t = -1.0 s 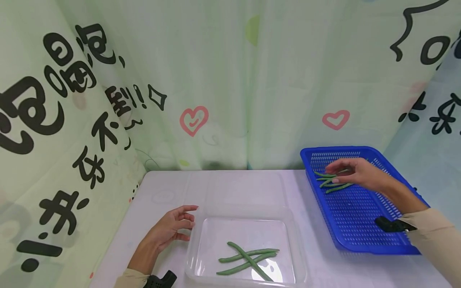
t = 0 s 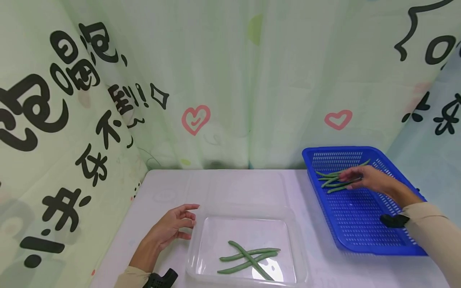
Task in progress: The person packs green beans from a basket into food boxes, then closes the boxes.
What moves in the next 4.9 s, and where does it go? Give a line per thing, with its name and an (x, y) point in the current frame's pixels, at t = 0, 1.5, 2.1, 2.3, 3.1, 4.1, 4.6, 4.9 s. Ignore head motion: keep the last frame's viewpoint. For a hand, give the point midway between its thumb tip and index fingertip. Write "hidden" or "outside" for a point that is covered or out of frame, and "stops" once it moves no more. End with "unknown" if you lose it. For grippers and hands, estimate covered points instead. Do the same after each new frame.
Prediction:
green bean: (342, 188) (343, 179) (344, 176) (344, 176) (336, 178) (314, 190) (306, 198) (297, 204)
right hand: (346, 182) (346, 179) (347, 177) (347, 177) (339, 180) (318, 191) (309, 198) (301, 204)

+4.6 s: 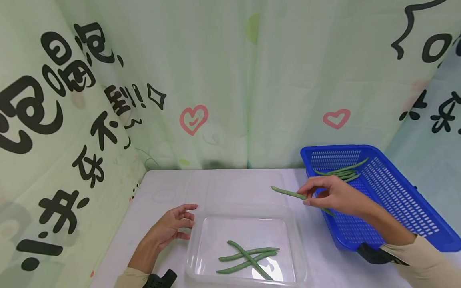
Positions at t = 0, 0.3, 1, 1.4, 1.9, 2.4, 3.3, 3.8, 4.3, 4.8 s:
green bean: (304, 198) (295, 204) (278, 220) (270, 230) (258, 260) stops
right hand: (307, 198) (299, 204) (282, 220) (274, 229) (270, 229) (284, 216) (314, 182) (325, 171) (335, 168) (340, 169)

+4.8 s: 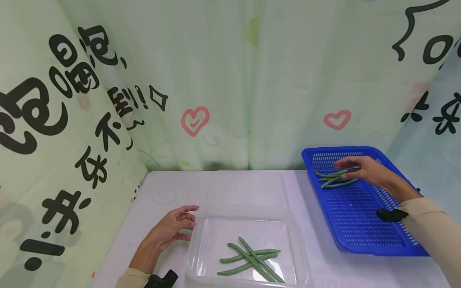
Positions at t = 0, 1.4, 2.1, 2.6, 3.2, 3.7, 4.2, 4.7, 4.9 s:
green bean: (337, 180) (337, 180) (347, 180) (350, 174) (346, 171) (334, 173) (319, 180) (304, 187) (299, 192)
right hand: (342, 171) (350, 178) (347, 179) (355, 175) (351, 171) (338, 174) (325, 181) (312, 189) (307, 193)

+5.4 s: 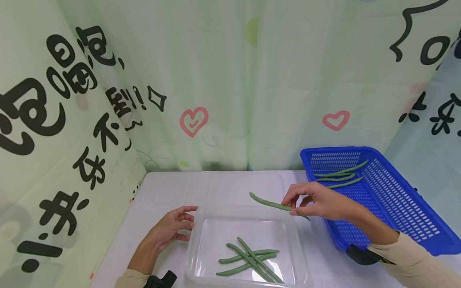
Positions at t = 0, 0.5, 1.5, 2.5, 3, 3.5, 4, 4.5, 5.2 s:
green bean: (282, 206) (267, 220) (262, 239) stops
right hand: (293, 208) (281, 221) (295, 199) (332, 176) (340, 176) (343, 180) (346, 184) (347, 185) (344, 179)

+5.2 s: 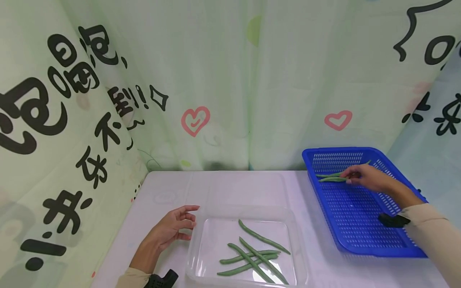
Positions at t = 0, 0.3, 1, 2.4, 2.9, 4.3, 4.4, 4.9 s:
green bean: (346, 179) (347, 178) (343, 175) (312, 188) (298, 198) (258, 244) stops
right hand: (346, 179) (348, 179) (346, 176) (316, 189) (303, 199) (281, 214) (285, 211) (302, 193)

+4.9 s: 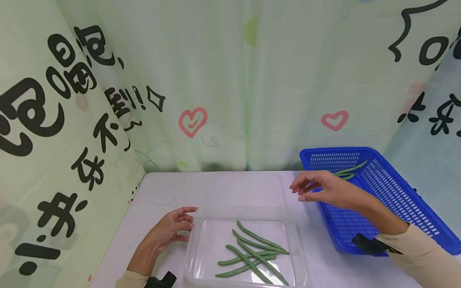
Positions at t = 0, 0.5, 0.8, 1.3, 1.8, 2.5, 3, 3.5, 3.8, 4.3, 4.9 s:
green bean: (334, 180) (334, 180) (334, 180) (334, 180) (334, 180) (334, 180) (340, 183) (340, 178) (343, 173) (337, 170) (325, 175)
right hand: (300, 193) (316, 181) (323, 177) (335, 173) (339, 172) (343, 179) (343, 183) (345, 180) (348, 175) (343, 172) (331, 177)

